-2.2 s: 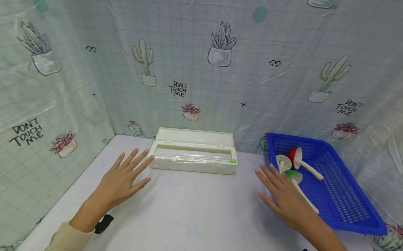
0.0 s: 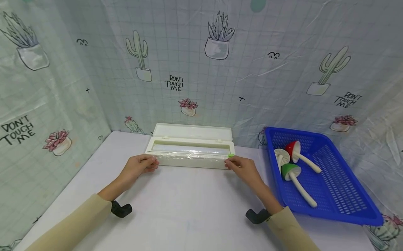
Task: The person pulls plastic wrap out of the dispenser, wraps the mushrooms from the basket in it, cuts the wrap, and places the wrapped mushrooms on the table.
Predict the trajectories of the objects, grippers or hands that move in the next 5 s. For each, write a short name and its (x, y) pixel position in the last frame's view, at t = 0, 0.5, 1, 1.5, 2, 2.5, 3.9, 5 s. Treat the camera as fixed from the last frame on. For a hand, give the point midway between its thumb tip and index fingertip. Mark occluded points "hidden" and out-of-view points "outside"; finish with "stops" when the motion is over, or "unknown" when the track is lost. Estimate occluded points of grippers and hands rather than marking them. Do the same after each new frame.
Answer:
clear plastic wrap sheet: (191, 157) (189, 154) (190, 152) (193, 150) (193, 147) (193, 145) (192, 139) (192, 131)
left hand: (155, 159) (152, 156) (159, 152) (162, 149) (160, 143) (162, 139) (156, 123) (152, 107)
right hand: (225, 163) (222, 161) (223, 152) (223, 149) (222, 145) (220, 145) (223, 131) (227, 116)

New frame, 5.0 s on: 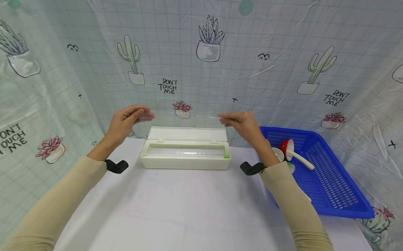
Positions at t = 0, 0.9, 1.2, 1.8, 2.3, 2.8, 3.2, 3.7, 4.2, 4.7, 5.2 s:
clear plastic wrap sheet: (186, 133) (185, 125) (185, 120) (185, 117) (185, 116) (185, 116) (185, 115) (185, 113) (186, 121) (183, 177) (185, 198)
left hand: (145, 111) (139, 94) (136, 88) (133, 79) (133, 76) (130, 75) (131, 74) (130, 69) (126, 94) (120, 189) (146, 235)
right hand: (220, 117) (221, 103) (221, 98) (223, 91) (224, 88) (224, 87) (227, 87) (229, 84) (236, 108) (238, 198) (218, 240)

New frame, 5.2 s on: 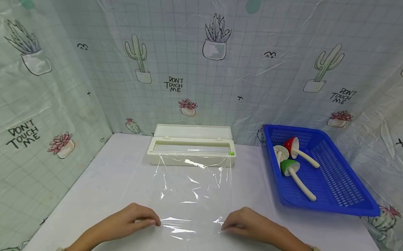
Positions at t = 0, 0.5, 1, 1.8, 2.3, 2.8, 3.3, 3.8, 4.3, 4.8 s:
clear plastic wrap sheet: (191, 193) (191, 196) (191, 198) (185, 199) (186, 199) (187, 201) (186, 199) (187, 199) (189, 196) (190, 194)
left hand: (155, 227) (156, 226) (153, 199) (148, 215) (147, 216) (149, 183) (155, 148) (157, 145) stops
right hand: (223, 234) (222, 236) (221, 219) (210, 222) (213, 224) (217, 226) (218, 227) (219, 227) (219, 224) (223, 219)

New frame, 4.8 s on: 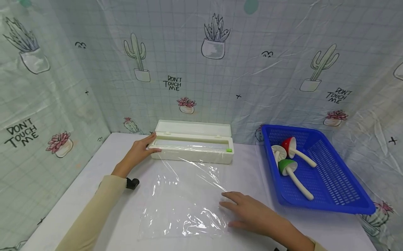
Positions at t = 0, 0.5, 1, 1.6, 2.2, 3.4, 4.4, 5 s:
green-capped toy mushroom: (292, 176) (292, 176) (292, 176) (292, 176) (292, 176) (292, 176) (293, 172) (298, 160)
right hand: (222, 216) (240, 199) (274, 163) (288, 156) (294, 156) (290, 159) (286, 164) (289, 153)

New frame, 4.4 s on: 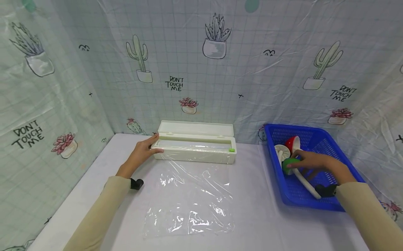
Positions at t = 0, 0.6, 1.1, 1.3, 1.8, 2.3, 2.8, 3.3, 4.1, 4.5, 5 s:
green-capped toy mushroom: (297, 172) (302, 159) (290, 149) (280, 151) (255, 158) (232, 168) (210, 177) (189, 189) (184, 196) (186, 194) (192, 196)
right hand: (290, 164) (292, 152) (281, 149) (271, 151) (248, 160) (224, 170) (203, 178) (182, 191) (176, 198) (180, 192) (218, 206)

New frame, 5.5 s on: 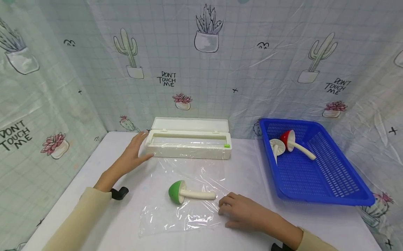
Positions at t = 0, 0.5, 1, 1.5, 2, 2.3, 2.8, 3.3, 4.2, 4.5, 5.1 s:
clear plastic wrap sheet: (186, 191) (187, 190) (188, 186) (188, 179) (189, 171) (190, 168) stops
green-capped toy mushroom: (187, 193) (187, 193) (187, 194) (188, 187) (188, 182) (189, 175) (189, 170) stops
left hand: (150, 146) (148, 235) (149, 224) (150, 199) (157, 165) (160, 158) (170, 165) (174, 175) (172, 170) (173, 169) (171, 165)
right hand: (221, 221) (222, 216) (222, 212) (224, 194) (221, 169) (218, 162) (211, 167) (210, 173) (208, 170) (207, 171) (210, 169)

